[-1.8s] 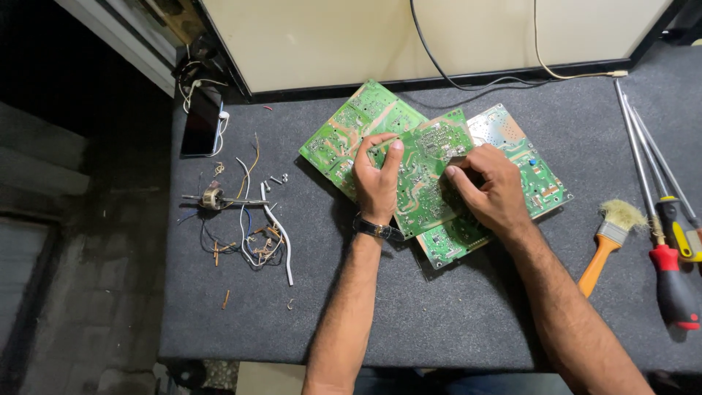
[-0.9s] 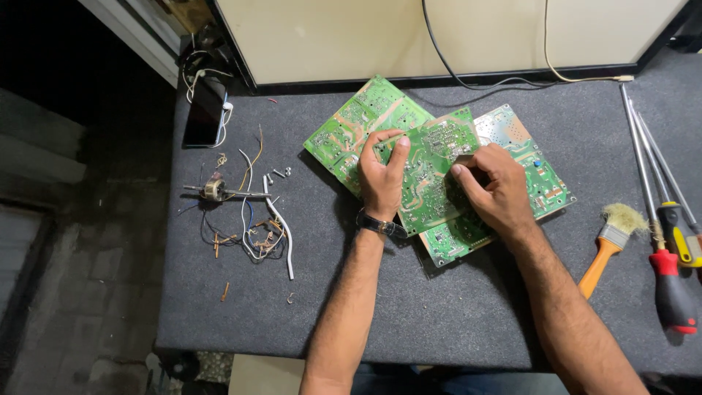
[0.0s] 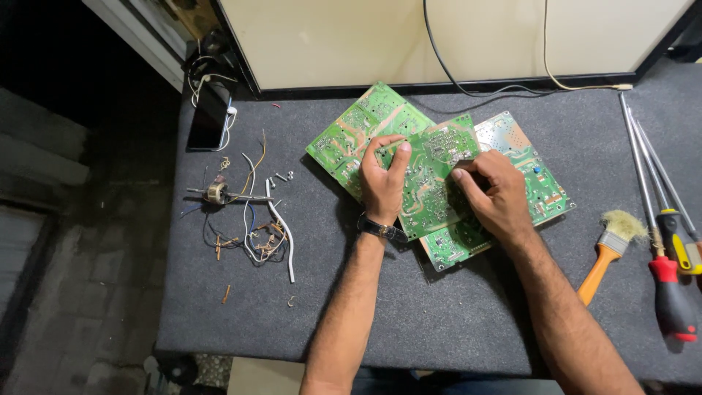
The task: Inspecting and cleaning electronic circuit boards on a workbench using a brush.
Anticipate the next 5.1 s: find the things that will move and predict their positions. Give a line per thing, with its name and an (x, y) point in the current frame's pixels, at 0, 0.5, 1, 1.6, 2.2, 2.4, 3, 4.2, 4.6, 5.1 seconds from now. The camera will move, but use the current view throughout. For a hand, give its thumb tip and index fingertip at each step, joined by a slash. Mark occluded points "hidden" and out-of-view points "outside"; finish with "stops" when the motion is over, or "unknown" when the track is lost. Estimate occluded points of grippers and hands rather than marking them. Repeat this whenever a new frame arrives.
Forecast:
small square green circuit board: (437, 178) (436, 178) (436, 177) (438, 178) (463, 169) (459, 168) (416, 158) (427, 169) stops
small flat metal blade: (460, 166) (461, 165) (470, 161) (508, 146) (539, 136) (539, 137) (488, 157) (451, 170) stops
left hand: (407, 144)/(403, 139) (406, 143)/(402, 138) (407, 144)/(402, 138) (406, 142)/(403, 137) (437, 179)/(437, 165) (428, 176)/(426, 163) (374, 137)/(374, 132) (388, 134)/(393, 124) (389, 137)/(394, 126) (394, 144)/(398, 132)
right hand: (453, 169)/(462, 180) (454, 170)/(463, 179) (468, 166)/(474, 178) (502, 144)/(501, 148) (534, 139)/(533, 150) (533, 138)/(529, 142) (492, 156)/(487, 156) (454, 171)/(453, 165) (453, 170)/(451, 163) (457, 169)/(455, 171)

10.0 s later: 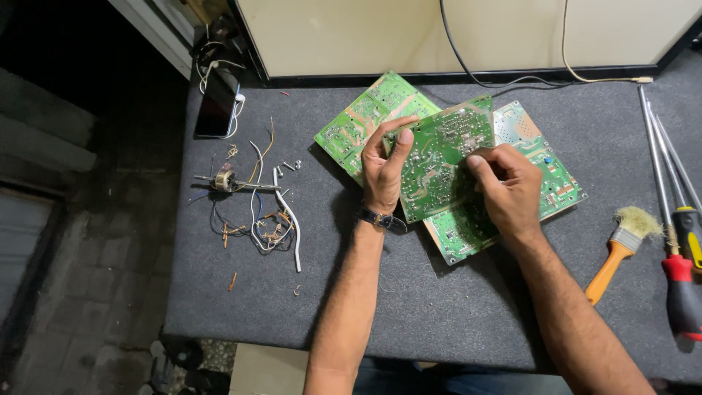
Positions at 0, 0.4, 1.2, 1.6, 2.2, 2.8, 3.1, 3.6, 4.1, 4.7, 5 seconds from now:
small flat metal blade: (472, 155) (466, 161) (470, 157) (470, 156) (482, 153) (543, 184) (540, 195) (535, 191) stops
paintbrush with orange handle: (621, 249) (621, 249) (621, 249) (621, 249) (621, 249) (621, 249) (621, 249) (607, 265) (475, 179) (479, 189) (506, 272)
left hand: (406, 135)/(409, 121) (407, 136)/(410, 122) (408, 133)/(412, 118) (407, 132)/(411, 117) (405, 129)/(408, 116) (400, 126)/(406, 115) (401, 128)/(405, 116) (396, 133)/(403, 125) (401, 130)/(406, 117) (410, 136)/(406, 113) (416, 146)/(404, 111)
right hand: (468, 157)/(470, 168) (462, 161)/(465, 170) (468, 157)/(471, 166) (468, 158)/(470, 167) (478, 156)/(481, 169) (530, 185)/(536, 192) (532, 196)/(545, 206) (589, 289)/(607, 281) (492, 219)/(491, 202) (495, 229)/(490, 209) (553, 316)/(539, 301)

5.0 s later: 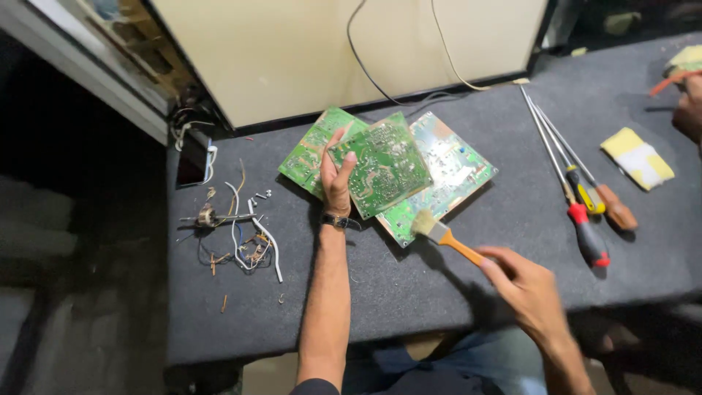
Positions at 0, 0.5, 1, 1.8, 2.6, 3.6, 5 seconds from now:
small square green circuit board: (381, 166) (386, 166) (385, 169) (398, 173) stops
paintbrush with orange handle: (448, 238) (435, 245) (510, 245) stops
left hand: (353, 152)/(341, 129) (352, 156)/(345, 137) (343, 155)/(326, 137) (369, 169)/(345, 149) (334, 242)/(297, 226) (308, 289)/(284, 280) (290, 271)/(273, 247)
right hand: (485, 261)/(475, 253) (461, 270)/(454, 254) (530, 273)/(531, 262) (533, 270)/(529, 271) (534, 269)/(529, 270) (521, 133)/(520, 123) (490, 130)/(488, 125)

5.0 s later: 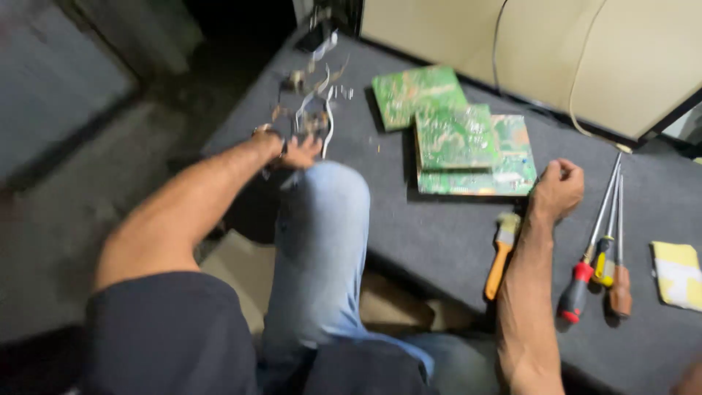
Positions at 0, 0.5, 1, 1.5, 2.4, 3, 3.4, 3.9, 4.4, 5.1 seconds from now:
small flat metal blade: (501, 185) (501, 185) (501, 185) (501, 185) (503, 183) (451, 168) (437, 166) (454, 161) (488, 157) (483, 149)
left hand: (318, 174)/(317, 153) (337, 198)/(315, 158) (377, 164)/(348, 153) (406, 177)/(369, 175) (403, 194)/(374, 196) (432, 158)/(424, 191) (429, 170)/(427, 180) (442, 159)/(442, 166) (422, 135)/(417, 124) (423, 146)/(420, 118)
right hand: (554, 171)/(556, 167) (546, 170)/(550, 169) (547, 177)/(546, 174) (521, 179)/(525, 181) (506, 189)/(514, 184) (452, 181)/(459, 180) (442, 179)/(448, 166) (455, 176)/(456, 179) (492, 164)/(491, 167) (487, 157)/(486, 158)

